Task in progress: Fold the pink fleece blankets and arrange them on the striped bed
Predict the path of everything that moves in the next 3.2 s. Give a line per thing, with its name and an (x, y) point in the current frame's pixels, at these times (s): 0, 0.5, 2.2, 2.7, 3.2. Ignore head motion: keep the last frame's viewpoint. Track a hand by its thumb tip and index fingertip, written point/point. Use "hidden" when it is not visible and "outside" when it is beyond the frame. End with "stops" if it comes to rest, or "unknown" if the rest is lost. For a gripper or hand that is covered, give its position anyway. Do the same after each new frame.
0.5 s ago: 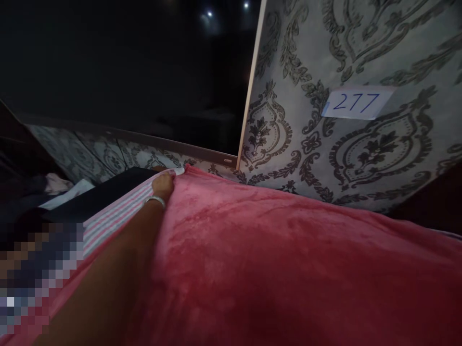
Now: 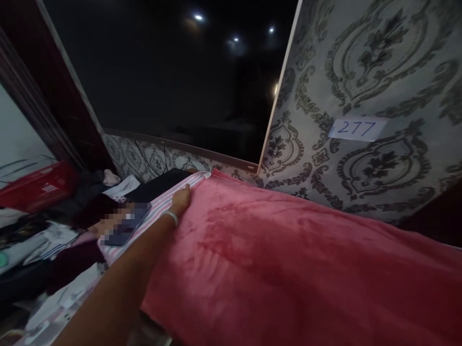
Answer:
pink fleece blanket: (307, 271) (332, 310) (354, 296) stops
left hand: (187, 193)/(188, 188) (174, 208)/(175, 202) unknown

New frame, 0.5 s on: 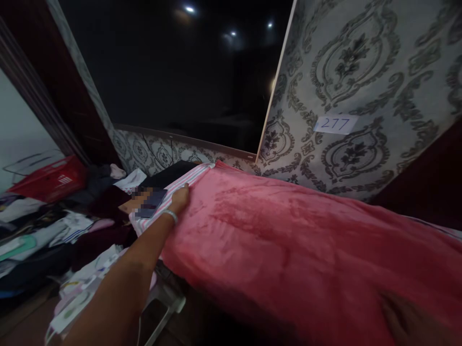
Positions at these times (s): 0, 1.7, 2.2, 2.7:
pink fleece blanket: (310, 258) (323, 242) stops

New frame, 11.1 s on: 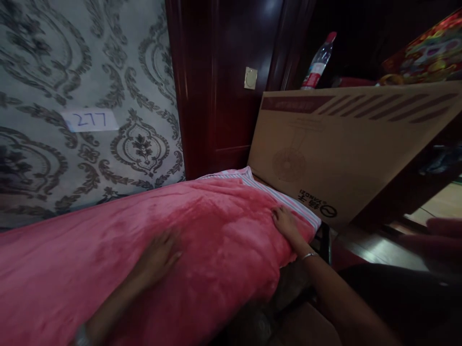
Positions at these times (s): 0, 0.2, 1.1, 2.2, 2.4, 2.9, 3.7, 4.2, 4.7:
pink fleece blanket: (134, 264) (143, 256) (149, 247) (145, 251) (144, 248) (142, 251) (146, 247) (139, 253) (127, 269)
left hand: (180, 245)/(183, 231) (191, 238)/(192, 223) (191, 244)/(196, 226) (194, 253)/(197, 229) (194, 253)/(197, 229) (194, 248)/(196, 229) (193, 239)/(195, 223) (195, 238)/(195, 223) (225, 305)/(234, 271)
right hand: (273, 214)/(270, 212) (273, 207)/(271, 209) (231, 178)/(229, 178) (230, 171)/(231, 167) (225, 174)/(225, 169) (225, 180)/(225, 177) (275, 202)/(277, 202) (297, 213)/(301, 216) (306, 218)/(309, 218)

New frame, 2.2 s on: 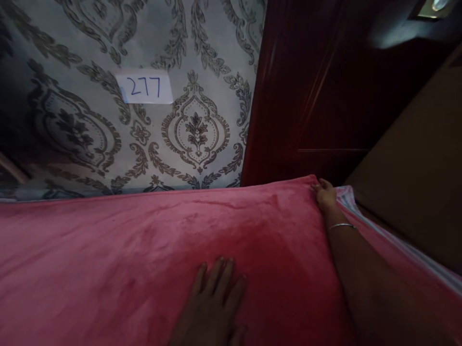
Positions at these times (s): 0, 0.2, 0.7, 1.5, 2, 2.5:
pink fleece blanket: (173, 269) (172, 266) (169, 268) (170, 277) (154, 296) (122, 339)
left hand: (237, 327)/(249, 280) (237, 325)/(248, 280) (238, 321)/(248, 279) (242, 312)/(248, 270) (247, 317)/(250, 274) outside
right hand: (314, 183)/(315, 177) (302, 187)/(303, 178) (301, 196)/(300, 190) (461, 300)/(455, 296) outside outside

